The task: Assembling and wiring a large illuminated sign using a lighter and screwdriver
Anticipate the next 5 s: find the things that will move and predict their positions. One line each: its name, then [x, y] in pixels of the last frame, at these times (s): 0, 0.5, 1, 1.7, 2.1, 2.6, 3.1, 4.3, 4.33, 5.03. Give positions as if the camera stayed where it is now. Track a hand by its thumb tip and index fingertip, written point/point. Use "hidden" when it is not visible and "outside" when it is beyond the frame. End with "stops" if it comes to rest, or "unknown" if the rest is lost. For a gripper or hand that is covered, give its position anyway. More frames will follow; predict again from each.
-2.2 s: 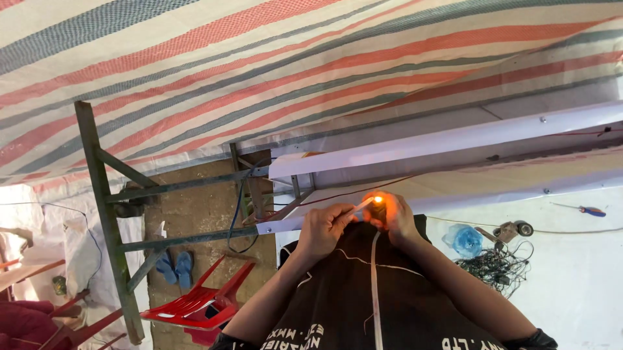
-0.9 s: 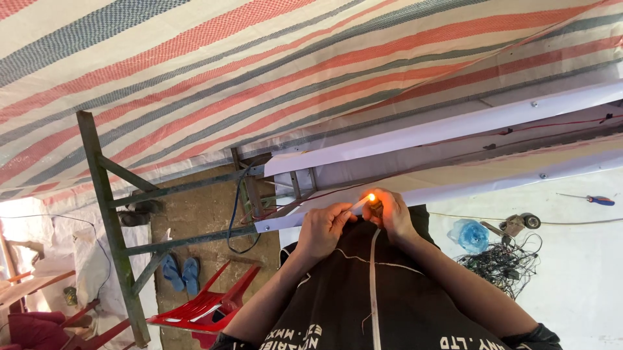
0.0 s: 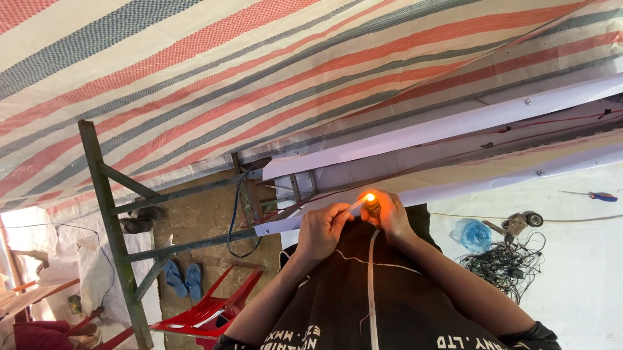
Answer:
translucent glue stick: [356, 204] [357, 204] [355, 205] [366, 186] [382, 196] [368, 173] [361, 175] [352, 168] [351, 168] [352, 191]
yellow lighter: [373, 208] [374, 209] [372, 209] [389, 202] [401, 199] [380, 179] [374, 175] [364, 168] [363, 168] [368, 175]
left hand: [348, 214]/[352, 209] [347, 212]/[350, 209] [347, 212]/[350, 208] [367, 184]/[368, 180] [361, 167]/[362, 140] [352, 150]/[358, 145] [354, 152]/[360, 146] [361, 153]/[362, 144] stops
right hand: [370, 194]/[357, 201] [371, 194]/[358, 201] [372, 193]/[357, 200] [367, 192]/[365, 185] [387, 189]/[384, 180] [371, 170]/[368, 164] [363, 169]/[362, 163] [345, 166]/[354, 167] [345, 167]/[353, 167] [353, 171]/[359, 172]

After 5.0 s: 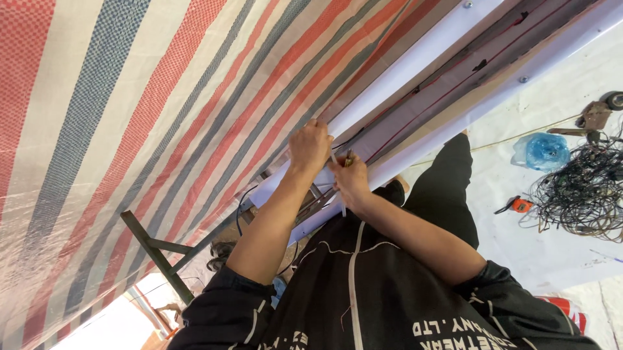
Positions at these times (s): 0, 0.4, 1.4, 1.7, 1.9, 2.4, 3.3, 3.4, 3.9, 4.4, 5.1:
translucent glue stick: [339, 182] [357, 188] [573, 168] [560, 164] [557, 157] [556, 157] [530, 149] [525, 143] [471, 100] [464, 51] [526, 14]
yellow lighter: [348, 159] [374, 167] [610, 167] [596, 163] [593, 156] [591, 157] [554, 145] [554, 136] [490, 102] [525, 32] [549, 12]
large banner-covered sign: [419, 105] [424, 102] [433, 104] [435, 104] [437, 99] [441, 104] [460, 87] [464, 81] [503, 60] stops
left hand: [331, 139]/[323, 134] [332, 137]/[323, 130] [329, 143]/[328, 131] [335, 138]/[326, 131] [337, 136]/[327, 133] [341, 133]/[329, 134] [342, 140]/[333, 133] [344, 140]/[331, 135] [437, 122]/[416, 89] [468, 59]/[467, 52] [525, 16]/[525, 12]
right hand: [330, 162]/[339, 160] [349, 164]/[361, 163] [605, 134]/[602, 147] [593, 129]/[583, 135] [578, 127]/[582, 135] [579, 125]/[581, 134] [552, 116]/[548, 123] [550, 109]/[544, 114] [479, 77]/[481, 79] [517, 23]/[513, 10] outside

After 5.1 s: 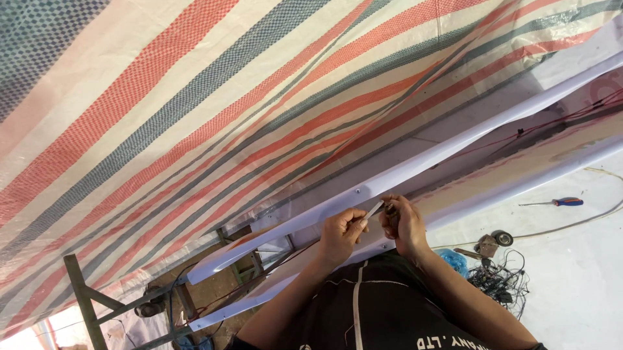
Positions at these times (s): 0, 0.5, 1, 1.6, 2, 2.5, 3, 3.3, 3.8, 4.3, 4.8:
translucent glue stick: [367, 217] [372, 221] [376, 223] [374, 225] [372, 226] [372, 228] [369, 228] [367, 229] [362, 231] [357, 233] [363, 226]
yellow lighter: [390, 211] [395, 217] [396, 220] [394, 221] [393, 222] [396, 223] [392, 224] [390, 225] [385, 228] [378, 233] [381, 241]
left hand: [365, 219]/[368, 214] [369, 223]/[372, 222] [371, 226]/[375, 224] [369, 226]/[374, 222] [368, 227]/[373, 223] [367, 230]/[372, 227] [364, 231]/[369, 227] [362, 232]/[367, 227] [357, 234]/[361, 230] [352, 235]/[357, 232] [365, 231]/[365, 231]
right hand: [394, 200]/[384, 200] [398, 201]/[389, 194] [396, 207]/[388, 195] [397, 207]/[386, 195] [394, 208]/[384, 197] [396, 207]/[386, 198] [391, 209]/[382, 200] [391, 210]/[381, 202] [386, 213]/[375, 205] [387, 215]/[373, 208] [363, 225]/[360, 225]

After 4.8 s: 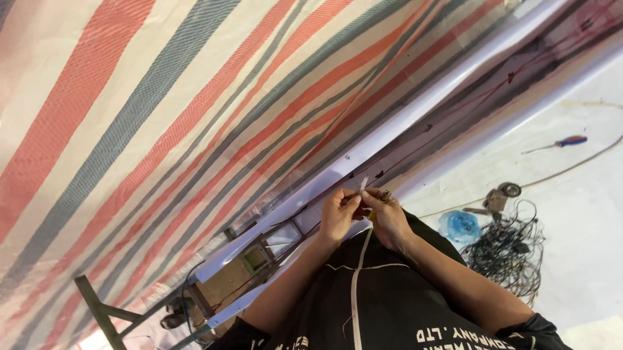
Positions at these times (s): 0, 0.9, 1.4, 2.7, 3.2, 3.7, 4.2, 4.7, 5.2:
translucent glue stick: [360, 192] [354, 175] [350, 170] [351, 169] [355, 184] [395, 211] [449, 217] [591, 231] [601, 203]
yellow lighter: [381, 203] [367, 179] [359, 175] [361, 176] [367, 185] [417, 201] [477, 201] [547, 201] outside
large banner-covered sign: [409, 156] [422, 149] [415, 151] [416, 151] [416, 151] [426, 150] [419, 150] [412, 149] [415, 146]
left hand: [364, 197]/[364, 197] [343, 172]/[348, 166] [342, 172]/[346, 166] [354, 162]/[348, 154] [358, 156]/[350, 149] [361, 158]/[356, 149] [351, 166]/[355, 148] [360, 157]/[351, 154] [349, 157]/[352, 157]
right hand: [360, 190]/[357, 191] [353, 170]/[355, 172] [346, 174]/[353, 171] [347, 173]/[353, 172] [351, 182]/[354, 183] [394, 189]/[396, 190] [466, 182]/[466, 189] outside outside

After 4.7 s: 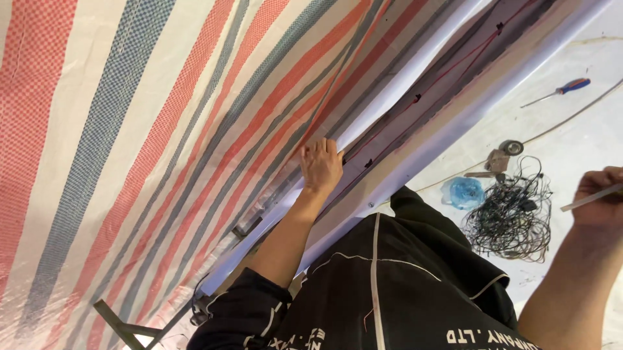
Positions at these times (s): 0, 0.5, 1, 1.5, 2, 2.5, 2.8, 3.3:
translucent glue stick: [594, 197] [601, 169] outside outside outside outside outside [588, 131]
yellow lighter: [541, 176] outside outside outside outside outside outside [601, 133]
large banner-covered sign: [394, 136] [396, 134] [415, 121] [419, 124] [414, 123] [412, 126] [409, 128] [398, 136]
left hand: [341, 152]/[331, 151] [329, 156]/[332, 155] [386, 105]/[378, 102] [383, 110]/[380, 93] [382, 116]/[374, 102] [374, 117]/[374, 101] [353, 148]/[338, 121] [337, 162]/[331, 156]
right hand: outside outside outside outside outside outside outside [621, 98]/[618, 94]

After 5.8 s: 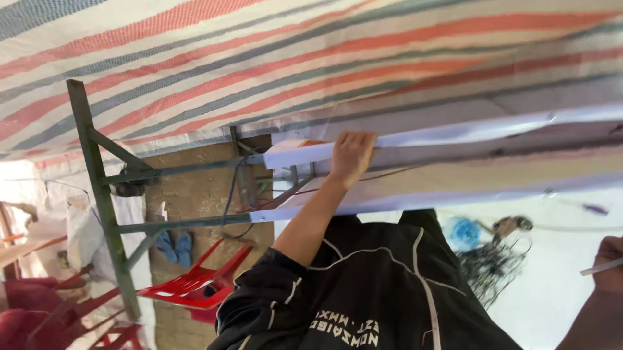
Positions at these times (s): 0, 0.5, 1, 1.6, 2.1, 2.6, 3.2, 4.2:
translucent glue stick: hidden hidden outside [528, 319] [467, 249] hidden hidden hidden
yellow lighter: hidden hidden outside [542, 330] [477, 253] [461, 238] hidden hidden
large banner-covered sign: [458, 165] [451, 158] [451, 158] [451, 158] [451, 158] [451, 158] [451, 158] [441, 163]
left hand: [378, 145]/[374, 137] outside/[456, 337] unknown

